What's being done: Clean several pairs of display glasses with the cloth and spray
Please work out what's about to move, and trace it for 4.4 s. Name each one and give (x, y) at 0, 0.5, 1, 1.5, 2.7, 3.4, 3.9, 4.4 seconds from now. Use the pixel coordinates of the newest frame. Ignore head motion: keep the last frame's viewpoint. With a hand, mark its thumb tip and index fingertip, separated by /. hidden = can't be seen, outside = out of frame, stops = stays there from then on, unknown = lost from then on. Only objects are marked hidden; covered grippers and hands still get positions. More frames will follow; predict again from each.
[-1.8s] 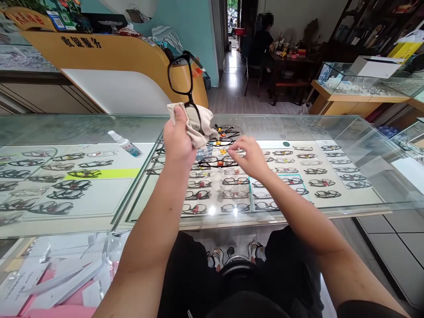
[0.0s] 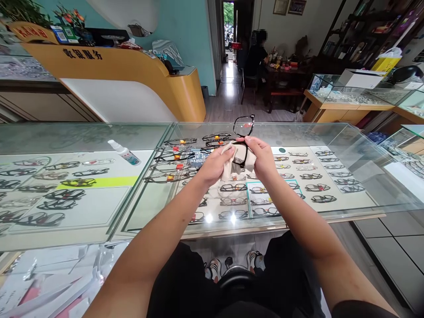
black-framed glasses: (242, 140) (242, 140) (256, 131) (217, 153) (233, 154) (231, 155) (233, 157) (236, 157)
beige cleaning cloth: (237, 159) (233, 158) (231, 153) (222, 169) (220, 146) (219, 149) (222, 156) (221, 156)
left hand: (238, 148)/(240, 150) (232, 140)/(236, 152) (226, 136)/(233, 141) (222, 141)/(228, 149) (227, 138)/(225, 142) (225, 137)/(223, 141) (234, 157)/(228, 150) (234, 159)/(228, 151)
right hand: (244, 137)/(238, 141) (241, 139)/(237, 145) (257, 128)/(254, 138) (233, 157)/(223, 157) (234, 150)/(236, 153) (232, 152)/(229, 158) (230, 153)/(233, 162) (235, 151)/(236, 158)

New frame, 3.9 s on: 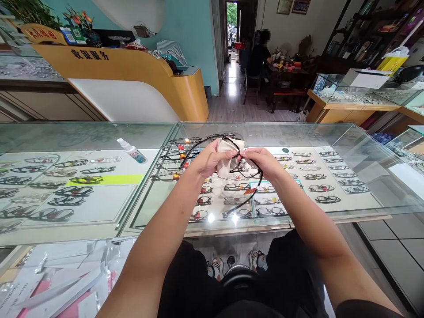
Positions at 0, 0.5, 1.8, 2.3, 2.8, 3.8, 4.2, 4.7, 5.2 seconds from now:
black-framed glasses: (239, 156) (242, 156) (241, 156) (258, 139) (282, 124) (248, 136) (237, 128) (247, 91) (259, 32)
beige cleaning cloth: (229, 155) (228, 155) (230, 154) (226, 149) (278, 197) stops
left hand: (241, 156)/(234, 149) (240, 157)/(234, 150) (239, 151)/(232, 149) (226, 133)/(226, 145) unknown
right hand: (237, 152)/(239, 161) (241, 150)/(242, 157) (241, 151)/(242, 156) (258, 132)/(260, 140) (287, 118)/(284, 124) (286, 125)/(270, 128) (271, 131)/(257, 135) (294, 95)/(284, 85) (327, 54)/outside

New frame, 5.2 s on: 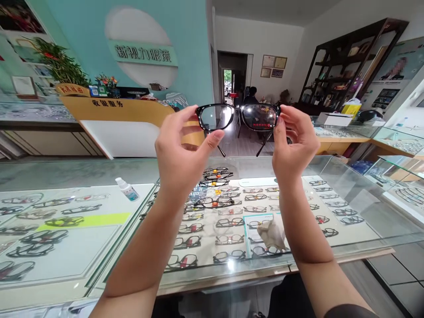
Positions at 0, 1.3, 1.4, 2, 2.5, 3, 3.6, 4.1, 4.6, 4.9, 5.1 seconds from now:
black-framed glasses: (237, 117) (229, 123) (229, 123) (231, 124) (225, 127) (230, 124) (234, 124) (230, 126) (234, 126) (228, 121) (226, 121)
left hand: (224, 137)/(200, 108) (221, 142)/(200, 109) (221, 141)/(200, 109) (224, 143)/(200, 114) (224, 142)/(196, 115) (222, 139)/(202, 118) (223, 139)/(211, 124) (224, 141)/(198, 119) (227, 149)/(202, 113) (216, 147)/(194, 109) (214, 145)/(190, 106)
right hand: (281, 126)/(278, 101) (246, 140)/(258, 112) (246, 140)/(259, 111) (244, 141)/(259, 112) (241, 143)/(246, 123) (247, 139)/(256, 114) (246, 136)/(261, 105) (249, 141)/(254, 117) (247, 143)/(255, 116) (249, 139)/(256, 113) (249, 136)/(257, 112)

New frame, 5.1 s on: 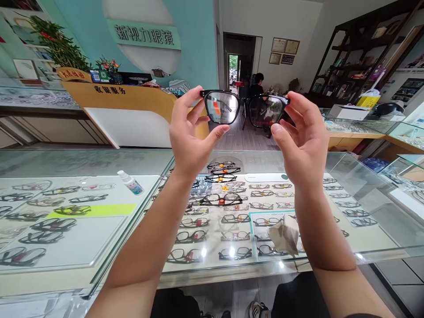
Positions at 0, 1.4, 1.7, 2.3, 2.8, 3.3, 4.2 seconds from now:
black-framed glasses: (245, 109) (251, 118) (248, 119) (254, 134) (252, 136) (249, 137) (245, 119)
left hand: (227, 138)/(199, 87) (233, 141)/(213, 94) (236, 141)/(215, 98) (247, 152)/(233, 105) (250, 154)/(236, 106) (250, 152)/(233, 106) (254, 135)/(247, 135)
right hand: (274, 129)/(287, 96) (299, 113)/(284, 107) (293, 117)/(280, 111) (260, 133)/(259, 135) (256, 139)/(256, 143) (253, 140)/(252, 144) (252, 138)/(242, 130)

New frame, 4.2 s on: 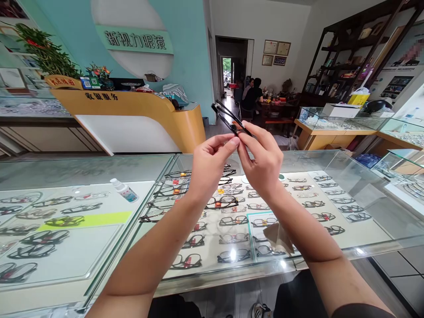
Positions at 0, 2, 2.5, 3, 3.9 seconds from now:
black-framed glasses: (233, 124) (225, 216) (219, 218) stops
thin dark brown-framed glasses: (220, 203) (220, 203) (220, 203) (222, 208) (228, 188)
left hand: (242, 139)/(236, 139) (215, 216)/(216, 220) (221, 207)/(217, 208) (217, 202)/(219, 201) (228, 179)/(226, 178)

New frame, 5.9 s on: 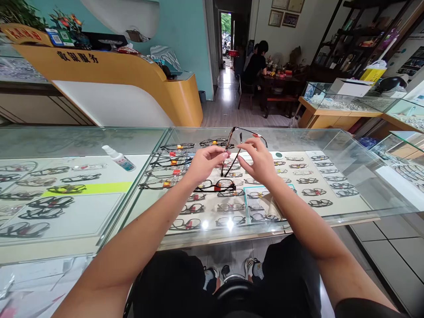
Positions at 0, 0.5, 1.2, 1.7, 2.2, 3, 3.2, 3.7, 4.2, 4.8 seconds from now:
thin dark brown-framed glasses: (230, 148) (202, 132) (236, 152) (248, 145) (247, 144) (245, 143) (247, 142) (246, 144) (248, 143) (245, 145)
small white spray bottle: (119, 159) (119, 159) (119, 159) (119, 159) (118, 163) (176, 140) (200, 146) (197, 150) (206, 146) (197, 151)
left hand: (231, 154)/(227, 154) (207, 136)/(203, 137) (235, 164)/(232, 159) (128, 126)/(98, 123) (122, 134)/(101, 141) (169, 119)/(176, 125) (205, 135)/(211, 138) (198, 133)/(204, 147) (215, 145)/(208, 136) (189, 126)/(204, 154)
right hand: (240, 156)/(236, 147) (242, 154)/(242, 150) (226, 169)/(223, 154) (240, 155)/(236, 143) (240, 156)/(236, 144) (238, 155)/(234, 144) (238, 154)/(233, 144) (238, 154)/(233, 145) (245, 148)/(237, 144) (244, 148)/(233, 148)

